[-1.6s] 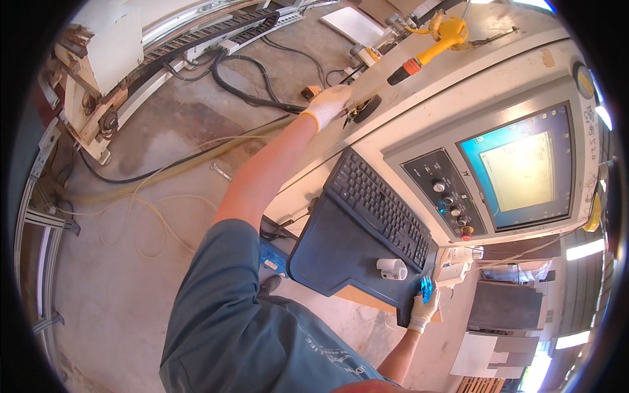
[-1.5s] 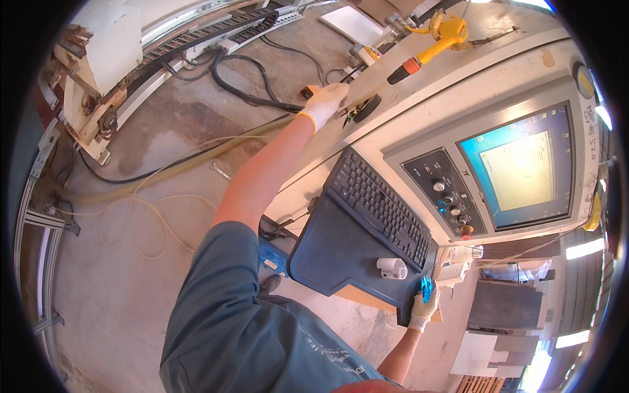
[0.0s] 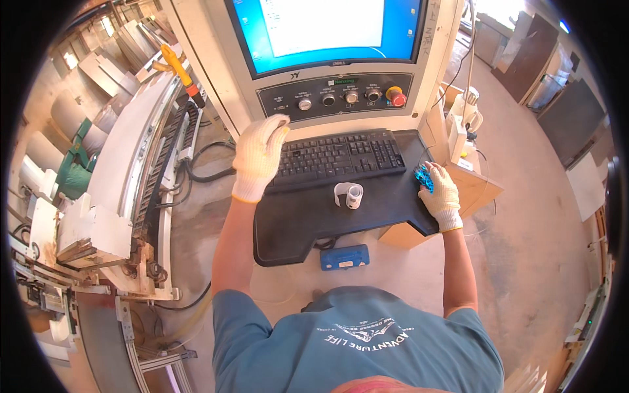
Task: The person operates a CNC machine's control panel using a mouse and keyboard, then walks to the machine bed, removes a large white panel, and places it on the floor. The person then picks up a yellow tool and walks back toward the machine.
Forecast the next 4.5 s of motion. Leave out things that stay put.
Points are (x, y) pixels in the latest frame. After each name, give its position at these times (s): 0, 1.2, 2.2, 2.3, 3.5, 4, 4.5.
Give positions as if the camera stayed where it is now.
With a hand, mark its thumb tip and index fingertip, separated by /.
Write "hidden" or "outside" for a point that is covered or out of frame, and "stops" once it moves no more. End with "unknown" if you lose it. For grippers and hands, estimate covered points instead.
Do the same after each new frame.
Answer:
blue patterned computer mouse: (425, 179) (424, 179) (446, 186) (446, 186) (427, 178) stops
small white paper label: hidden (271, 165) hidden hidden (299, 126) (297, 124) (299, 120)
left hand: (283, 128)/(284, 119) (269, 139)/(273, 133) (357, 177)/(358, 161) (367, 194)/(369, 172) (282, 115)/(287, 115) (279, 116)/(283, 117) (276, 112)/(279, 117)
right hand: (423, 188)/(426, 162) (417, 188)/(423, 164) (370, 205)/(376, 183) (359, 203)/(364, 187) (437, 178)/(437, 167) (432, 179)/(435, 166) (422, 182)/(431, 162)

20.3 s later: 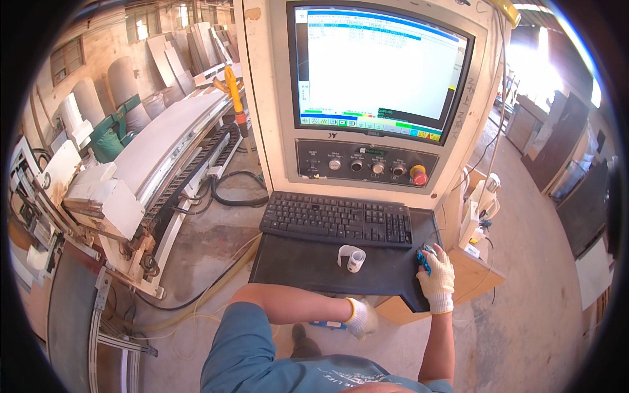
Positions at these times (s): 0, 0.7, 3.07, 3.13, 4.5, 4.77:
small white paper label: hidden hidden (325, 177) (326, 175) (304, 264) (294, 254)
left hand: (359, 338)/(361, 331) (357, 334)/(358, 330) (318, 155)/(318, 166) (320, 156)/(319, 167) (277, 160)/(281, 170) (237, 188)/(248, 189)
right hand: (420, 271)/(424, 253) (422, 272)/(427, 254) (429, 253)/(433, 239) (418, 248)/(421, 234) (310, 263)/(319, 260) (308, 270)/(316, 259)

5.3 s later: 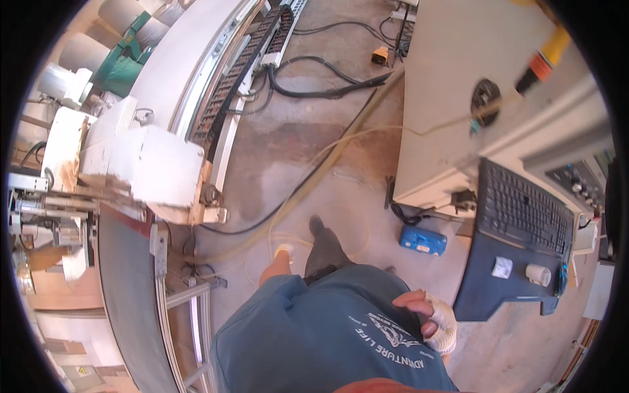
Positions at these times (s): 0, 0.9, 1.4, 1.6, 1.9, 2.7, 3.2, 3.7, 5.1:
large white panel: (182, 64) (182, 64) (182, 64) (182, 64) (182, 64) outside outside outside outside
left hand: (296, 245)/(294, 249) (270, 69)/(273, 71) (264, 96)/(265, 99) (270, 59)/(271, 61) (266, 3)/(267, 6) (248, 2)/(252, 1) outside outside/(248, 3) outside
right hand: (429, 327)/(404, 304) (303, 95)/(303, 98) (320, 35)/(324, 37) (320, 17)/(323, 20) (338, 20)/(340, 23) outside outside outside outside

